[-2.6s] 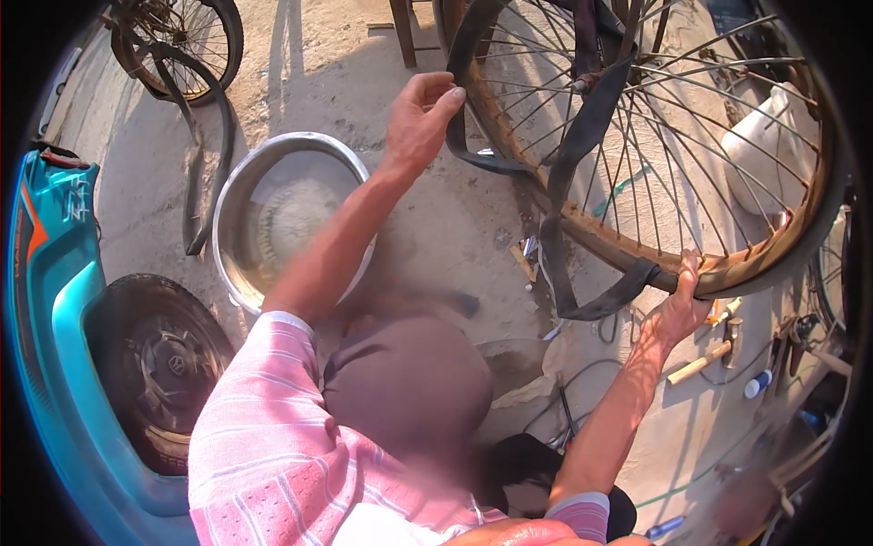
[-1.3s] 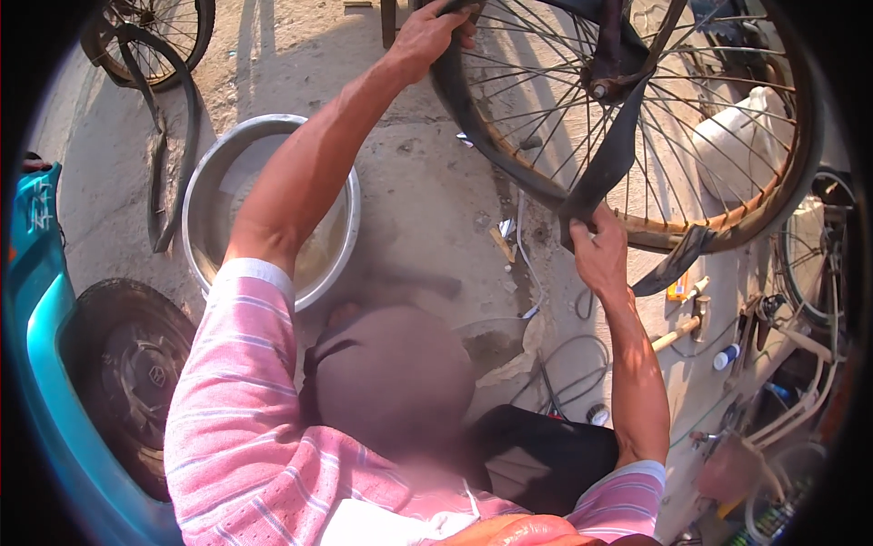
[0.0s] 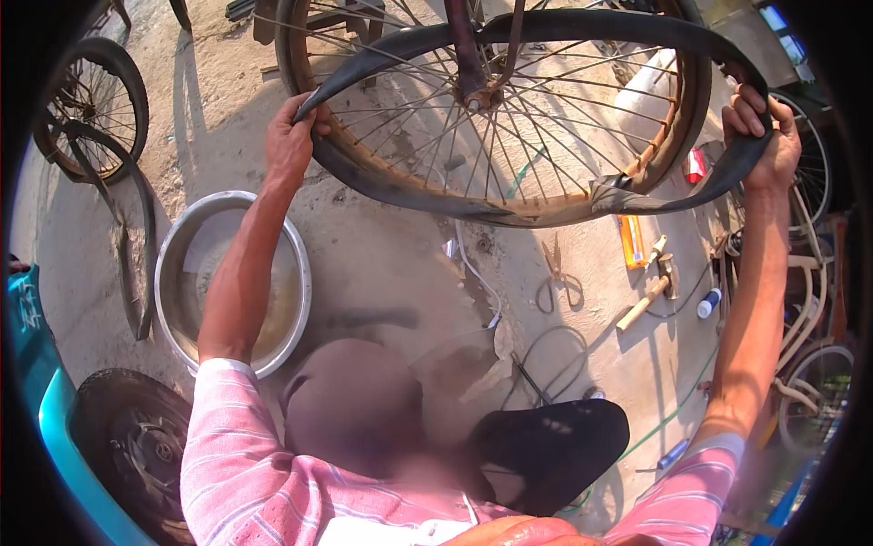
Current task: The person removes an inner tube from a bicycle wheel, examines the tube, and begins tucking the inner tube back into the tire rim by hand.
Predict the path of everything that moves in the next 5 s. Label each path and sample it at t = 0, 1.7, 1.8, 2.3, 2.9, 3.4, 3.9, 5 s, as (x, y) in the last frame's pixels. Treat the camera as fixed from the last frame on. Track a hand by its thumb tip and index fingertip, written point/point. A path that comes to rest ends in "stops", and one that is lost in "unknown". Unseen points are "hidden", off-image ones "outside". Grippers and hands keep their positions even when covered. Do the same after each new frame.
black bicycle inner tube: (409, 44) (437, 56) (431, 58) (438, 54) (430, 100) (460, 177) (481, 165) (361, 193)
left hand: (309, 105)/(316, 91) (380, 93)/(389, 109) (382, 93)/(392, 109) (359, 125)/(383, 138) (366, 226)/(361, 205) (464, 163)/(452, 123) (455, 140)/(451, 108) (290, 133)/(320, 134)
right hand: (767, 97)/(740, 69) (686, 62)/(680, 60) (676, 65)/(675, 62) (610, 46)/(615, 38) (554, 20)/(546, 8) (491, 145)/(504, 100) (497, 247)/(481, 248) (426, 251)/(422, 231)

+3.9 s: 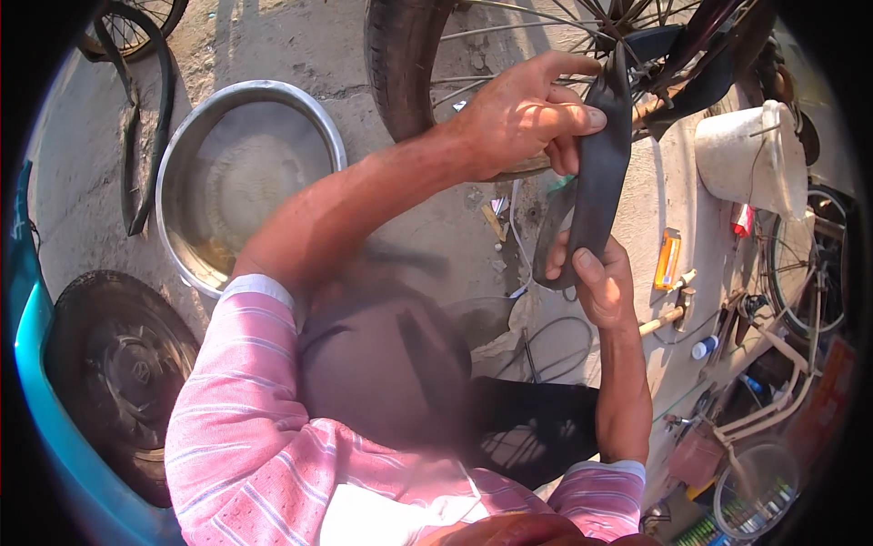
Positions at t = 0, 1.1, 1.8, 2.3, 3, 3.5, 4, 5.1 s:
black bicycle inner tube: (604, 157) (458, 132) (510, 99) (431, 168) (463, 115) (449, 178) (555, 225) (479, 187)
rusty spoked bicycle wheel with tire: (607, 34) (607, 34) (607, 34) (607, 34) (633, 67) (627, 78) (626, 79) (619, 85)
left hand: (604, 125)/(591, 80) (400, 28)/(439, 44) outside/(447, 13) (406, 119)/(417, 105) (319, 32)/(330, 27) (328, 55)/(333, 62) (545, 193)/(537, 164) (483, 134)/(484, 130)
right hand: (583, 247)/(559, 236) (499, 216)/(500, 192) (576, 196)/(550, 214) (479, 214)/(482, 196) (627, 193)/(631, 162) (627, 232)/(619, 210) (615, 258)/(612, 243) (519, 171)/(521, 147)

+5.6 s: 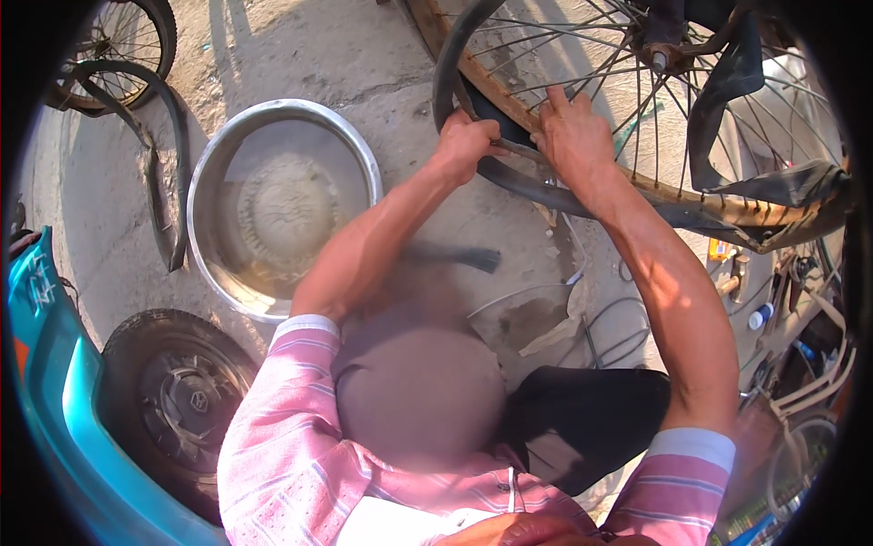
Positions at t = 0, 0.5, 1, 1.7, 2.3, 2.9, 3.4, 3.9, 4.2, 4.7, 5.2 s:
black bicycle inner tube: (511, 180) (530, 187) (514, 151) (532, 165) (523, 161) (526, 166) (517, 151) (588, 161) (573, 164) (571, 194) (574, 166)
rusty spoked bicycle wheel with tire: (660, 57) (670, 59) (674, 63) (687, 63) (685, 53) (680, 59) (682, 55) (661, 59) (654, 48) (660, 45) (677, 63)
left hand: (499, 128)/(498, 118) (519, 131)/(520, 120) (504, 93)/(498, 85) (513, 129)/(505, 121) (487, 124)/(483, 134) (479, 128)/(479, 129) (493, 110)/(495, 105) (489, 71)/(492, 73) (498, 62)/(492, 66) (633, 264)/(644, 216) (635, 230)/(648, 214)
right hand: (551, 129)/(553, 122) (532, 104)/(528, 85) (529, 103)/(527, 90) (546, 113)/(546, 107) (528, 105)/(537, 94) (521, 106)/(533, 87) (537, 122)/(535, 103) (732, 238)/(732, 225) (733, 256)/(729, 226) (726, 261)/(722, 245) (704, 277)/(706, 256)

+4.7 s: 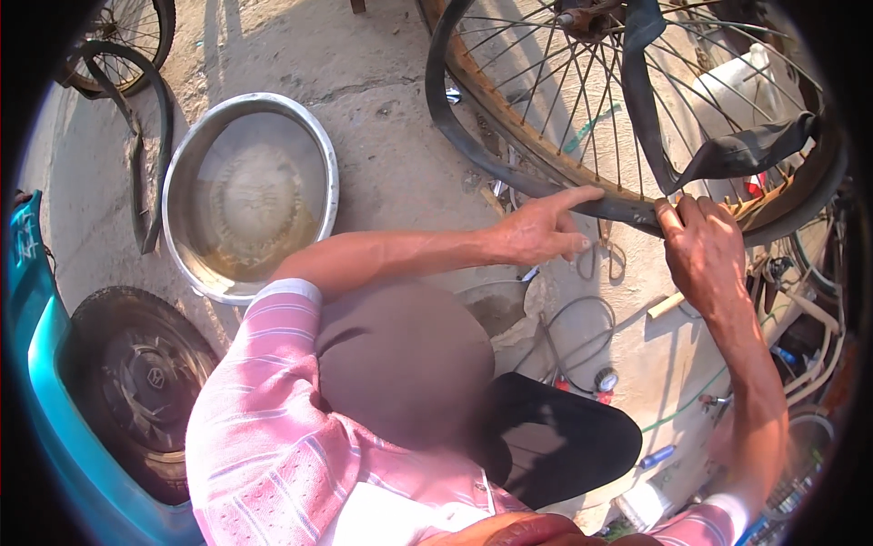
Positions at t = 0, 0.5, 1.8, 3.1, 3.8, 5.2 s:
black bicycle inner tube: (511, 175) (511, 145) (482, 131) (484, 147) (497, 156) (470, 91)
rusty spoked bicycle wheel with tire: (584, 22) (593, 30) (578, 24) (569, 17) (575, 20) (560, 11)
left hand: (580, 242)/(591, 197) (580, 207)/(592, 192) (558, 205)/(565, 188) (560, 217)/(562, 202) outside outside
right hand: (678, 229)/(671, 213) (654, 245)/(653, 222) (665, 238)/(668, 238) (629, 228)/(626, 221) (594, 235)/(608, 223) (609, 226)/(618, 212)

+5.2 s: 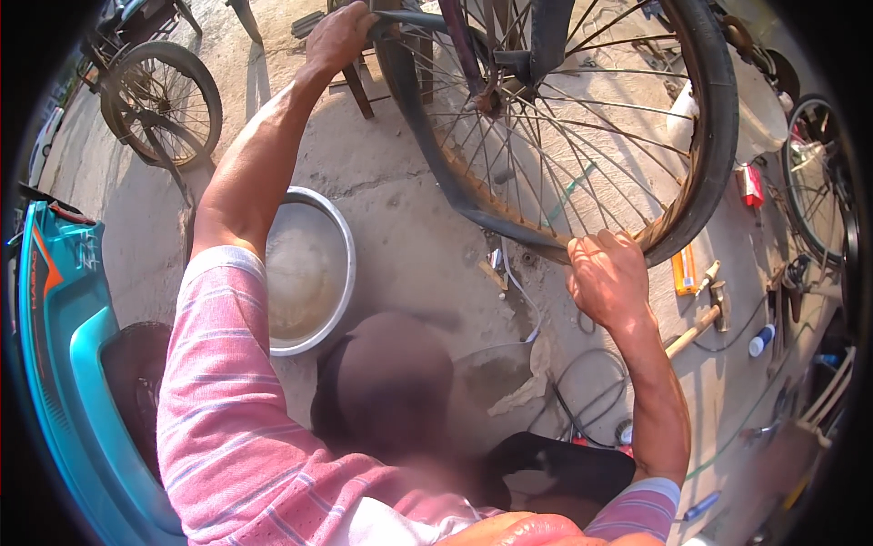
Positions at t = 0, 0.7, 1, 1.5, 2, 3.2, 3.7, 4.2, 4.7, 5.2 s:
black bicycle inner tube: (443, 177) (440, 148) (428, 127) (436, 146) (447, 154) (483, 226) (460, 196) (452, 224) (441, 237) (472, 233)
rusty spoked bicycle wheel with tire: (498, 98) (515, 102) (515, 102) (511, 99) (516, 98) (498, 95) (490, 90) (507, 98) (503, 95) (515, 114)
left hand: (371, 16)/(366, 10) outside (334, 24)/(334, 29) (417, 27)/outside (449, 28)/outside (447, 125)/(439, 127) (367, 176)/(375, 185) (443, 87)/(426, 79) (446, 153)/(448, 167) (447, 185)/(446, 181)
right hand: (576, 268)/(580, 253) (595, 262)/(602, 258) (593, 256)/(602, 252) (598, 265)/(613, 257) (607, 269)/(625, 265) (622, 254)/(645, 251) (624, 238)/(647, 237) (634, 242)/(655, 241) stops

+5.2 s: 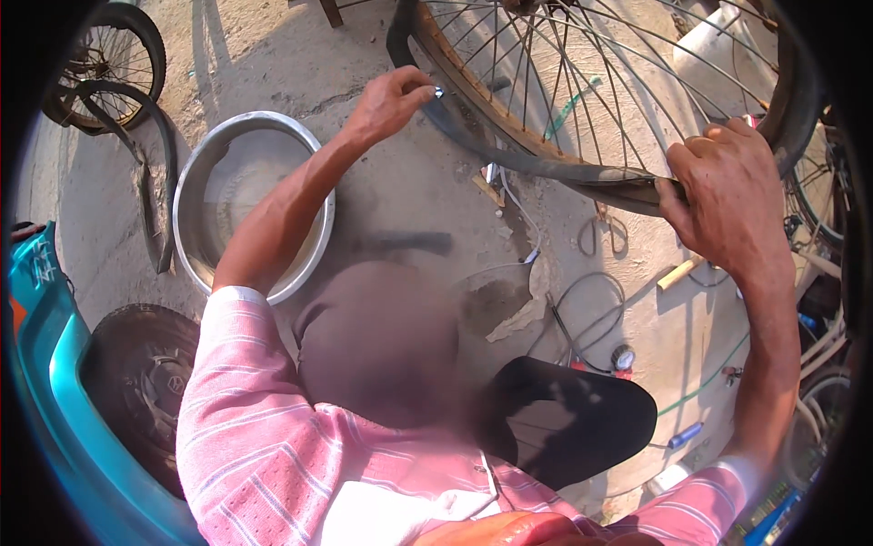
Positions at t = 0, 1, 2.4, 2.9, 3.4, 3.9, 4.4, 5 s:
black bicycle inner tube: (477, 147) (444, 139) (430, 153) (444, 143) (433, 137) (433, 146) (458, 125) (452, 125)
rusty spoked bicycle wheel with tire: (539, 11) (596, 64) (596, 64) (596, 64) (596, 64) (596, 64) (596, 64) (577, 37)
short black rubber strip: (409, 242) (524, 236) (564, 217) (573, 190) (564, 184) (572, 169) (581, 169) (569, 149)
left hand: (430, 91)/(427, 87) (536, 216)/(541, 211) (539, 203)/(542, 192) (538, 220)/(544, 199) (523, 204)/(526, 196) (539, 187)/(539, 158) (546, 166)/(551, 166) (565, 166)/(568, 143)
right hand: (674, 180)/(694, 182) (549, 260)/(567, 247) (558, 221)/(557, 225) (556, 229)/(557, 216) (560, 229)/(560, 203) (562, 214)/(564, 171) (565, 221)/(569, 179) (658, 196)/(642, 167)

